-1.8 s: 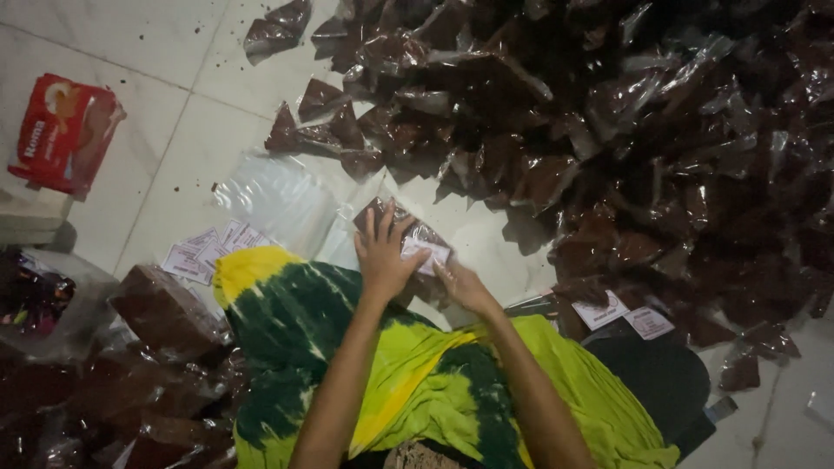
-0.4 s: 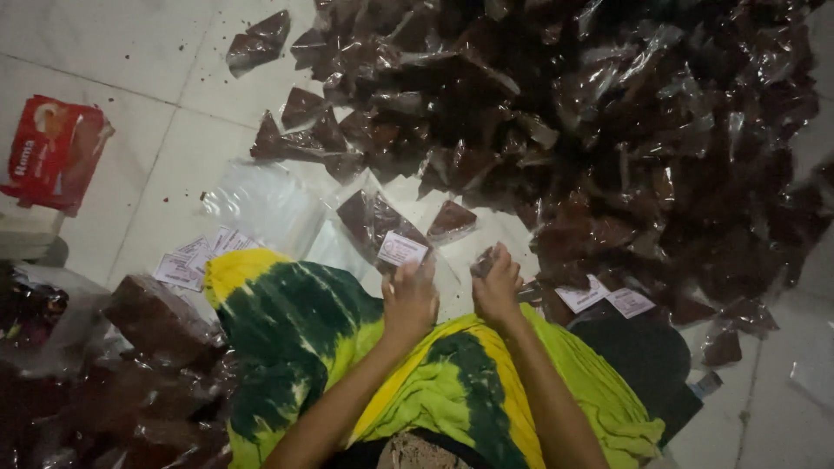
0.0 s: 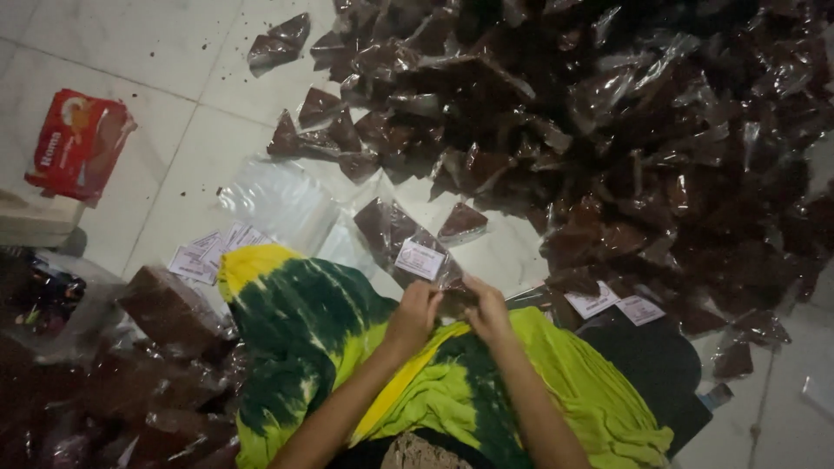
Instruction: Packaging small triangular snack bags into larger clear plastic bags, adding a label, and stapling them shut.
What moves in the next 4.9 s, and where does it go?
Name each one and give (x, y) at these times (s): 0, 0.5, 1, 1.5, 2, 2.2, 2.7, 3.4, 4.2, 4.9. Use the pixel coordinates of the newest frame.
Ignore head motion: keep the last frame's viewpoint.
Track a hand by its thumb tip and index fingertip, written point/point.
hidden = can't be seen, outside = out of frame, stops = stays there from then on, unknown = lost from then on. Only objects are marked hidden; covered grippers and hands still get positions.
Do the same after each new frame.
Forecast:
clear plastic bag of snacks: (407, 250) (413, 260) (430, 265) (460, 290) (463, 301) (464, 308) (461, 325) (468, 318) (471, 321) (501, 298)
metal stapler: (528, 298) (528, 298) (528, 298) (528, 298) (528, 298) (528, 298) (528, 298) (528, 298) (521, 292) (532, 281)
left hand: (443, 296)/(438, 297) (483, 321)/(478, 321) (477, 334)/(481, 295) (480, 308)/(482, 276) (469, 311)/(471, 289) (467, 300)/(460, 311) (473, 351)/(472, 315) (480, 320)/(474, 306) (483, 316)/(476, 309) (508, 294)/(504, 281)
right hand: (458, 281)/(457, 273) (454, 301)/(449, 286) (501, 272)/(487, 277) (502, 301)/(528, 264) (521, 324)/(522, 294) (521, 311)/(523, 329) (483, 338)/(496, 321) (477, 342)/(473, 321) (521, 303)/(516, 291) (590, 256)/(547, 263)

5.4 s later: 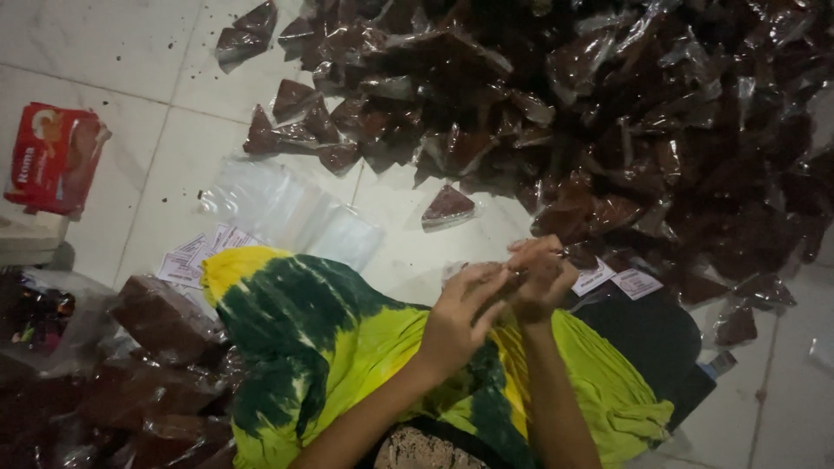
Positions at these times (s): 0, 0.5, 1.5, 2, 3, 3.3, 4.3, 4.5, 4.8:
clear plastic bag of snacks: (485, 287) (398, 338) hidden hidden hidden hidden hidden hidden hidden
clear plastic bag of snacks: hidden hidden (387, 229) (352, 234) (388, 234) (388, 234) (387, 233) (388, 233) (391, 241)
metal stapler: (524, 271) (509, 251) (533, 274) stops
pair of triangular snack packets: hidden hidden hidden hidden (475, 228) (460, 247) (453, 270) (453, 267) (439, 287)
left hand: (507, 306)/(509, 277) (393, 384)/(401, 301) (406, 259)/(403, 250) (375, 242)/(363, 251) (457, 212)/(461, 195) (438, 250)/(433, 243) (417, 273)/(407, 268) (412, 270)/(406, 268) (404, 279)/(402, 277)
right hand: (551, 251)/(520, 266) (489, 250)/(498, 264) (596, 185)/(647, 188) (483, 240)/(511, 202) (462, 278)/(474, 263) (435, 246)/(479, 224) (440, 287)/(454, 252) (440, 286)/(459, 252) (428, 308)/(428, 275)

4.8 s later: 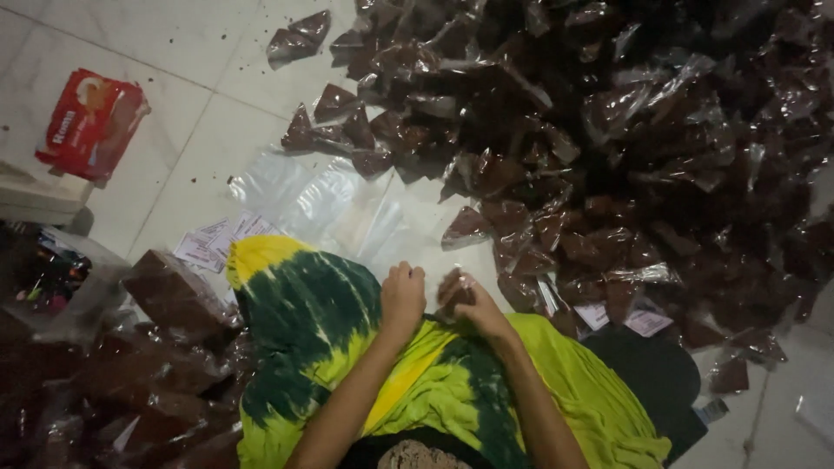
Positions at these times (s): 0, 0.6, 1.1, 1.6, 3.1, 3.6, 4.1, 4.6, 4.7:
clear plastic bag of snacks: (414, 244) (415, 259) (426, 257) (436, 270) (421, 266) (427, 263) (428, 254) (444, 261) (442, 258)
triangular brown snack packet: (465, 228) (465, 228) (465, 228) (470, 254) (464, 274) hidden hidden hidden hidden
pair of triangular snack packets: (453, 294) (432, 279) hidden hidden (416, 253) (424, 255) (420, 238) hidden hidden
left hand: (420, 283)/(418, 281) (426, 302)/(426, 303) (460, 274)/(445, 266) (452, 267)/(453, 252) (454, 277)/(436, 246) (438, 292)/(440, 254) (435, 273)/(434, 263) (461, 251)/(451, 226) (462, 257)/(458, 228)
right hand: (442, 314)/(443, 281) (427, 287)/(436, 269) (508, 303)/(522, 291) (509, 279)/(520, 260) (458, 295)/(465, 270) (460, 282)/(459, 270) (465, 282)/(465, 277) (457, 282)/(460, 275) (451, 299)/(458, 292)

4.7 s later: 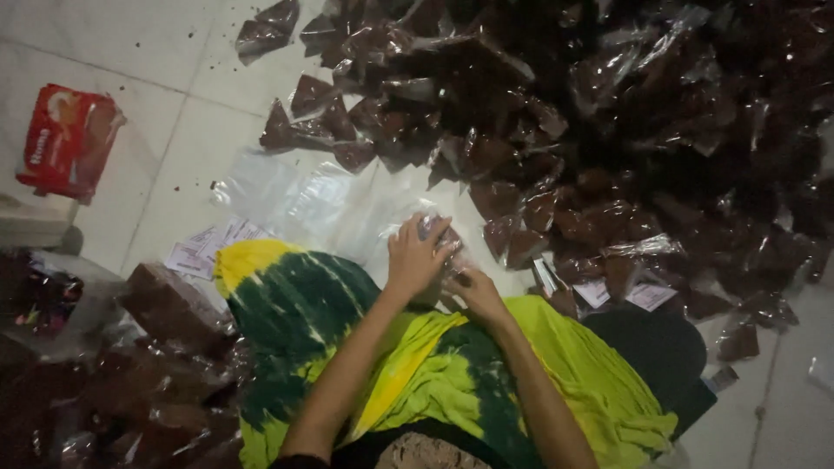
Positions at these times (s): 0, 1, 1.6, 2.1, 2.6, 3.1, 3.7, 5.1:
clear plastic bag of snacks: (433, 254) (411, 242) (408, 236) (406, 233) (408, 238) (410, 242) (407, 252) (393, 260)
pair of triangular snack packets: hidden (476, 235) (475, 267) (478, 268) (443, 285) (434, 285) hidden hidden
left hand: (452, 252)/(447, 223) (432, 266)/(437, 239) (427, 274)/(423, 261) (413, 270)/(411, 268) (417, 268)/(415, 271) (426, 273)/(421, 276) (448, 286)/(445, 276) (468, 210)/(445, 184)
right hand: (444, 295)/(451, 288) (465, 260)/(489, 217) (467, 284)/(474, 251) (466, 288)/(475, 256) (435, 310)/(423, 271) (427, 312)/(418, 277) (442, 279)/(443, 263) (481, 290)/(493, 269)

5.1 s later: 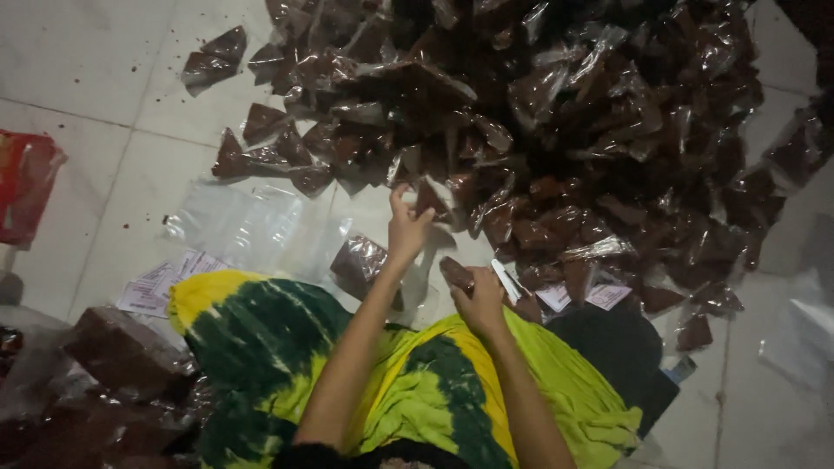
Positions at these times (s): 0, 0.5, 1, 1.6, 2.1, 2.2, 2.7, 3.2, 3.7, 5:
clear plastic bag of snacks: (365, 271) (365, 271) (353, 264) (358, 258) (371, 251) (374, 260) (371, 258) (371, 260) (371, 260) (391, 274)
paper label: hidden (544, 300) (544, 300) (544, 300) (544, 300) (544, 300) (548, 293) (502, 301) (458, 299) (438, 281)
pair of triangular snack packets: (456, 275) (438, 281) (436, 293) (397, 278) hidden hidden hidden hidden hidden hidden
left hand: (433, 212)/(408, 188) (417, 263)/(433, 263) (403, 282)/(386, 251) (396, 296)/(388, 270) (406, 311)/(406, 291) (417, 324)/(416, 299) (415, 300)/(420, 266) (458, 290)/(442, 277) (443, 290)/(435, 282) (378, 256)/(370, 234)
right hand: (450, 292)/(461, 269) (462, 275)/(456, 263) (440, 303)/(436, 273) (413, 278)/(407, 268) (499, 282)/(501, 276) (550, 283)/(554, 280) (544, 294)/(566, 288) (506, 290)/(505, 285) (489, 299)/(504, 282) (456, 285)/(457, 281)

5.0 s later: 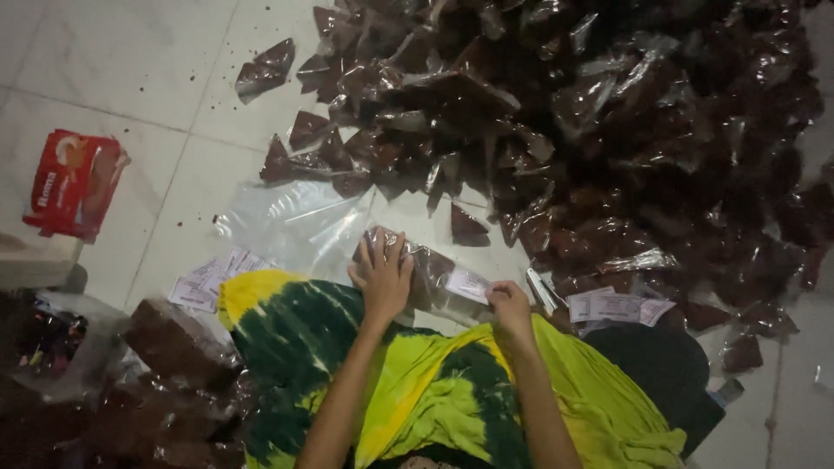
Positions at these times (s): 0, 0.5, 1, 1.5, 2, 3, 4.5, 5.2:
clear plastic bag of snacks: (424, 276) (409, 267) (403, 265) (398, 264) (395, 255) (392, 250) (403, 277) (452, 299)
paper label: (469, 285) (426, 266) (412, 266) (410, 268) (400, 264) (400, 257) (404, 268) hidden
triangular brown snack packet: (468, 228) (468, 228) (468, 228) (468, 228) (481, 232) (457, 313) hidden hidden
left hand: (412, 257)/(404, 236) (412, 257)/(404, 235) (405, 251)/(399, 232) (416, 257)/(407, 229) (476, 245)/(473, 227) (433, 296)/(433, 293) (486, 334)/(488, 331) (485, 329)/(500, 270)
right hand: (486, 291)/(486, 287) (432, 284)/(438, 282) (424, 269)/(429, 283) (560, 237)/(561, 239) (559, 250)/(586, 236) (451, 338)/(439, 309) (454, 312)/(451, 299) (506, 305)/(502, 293)

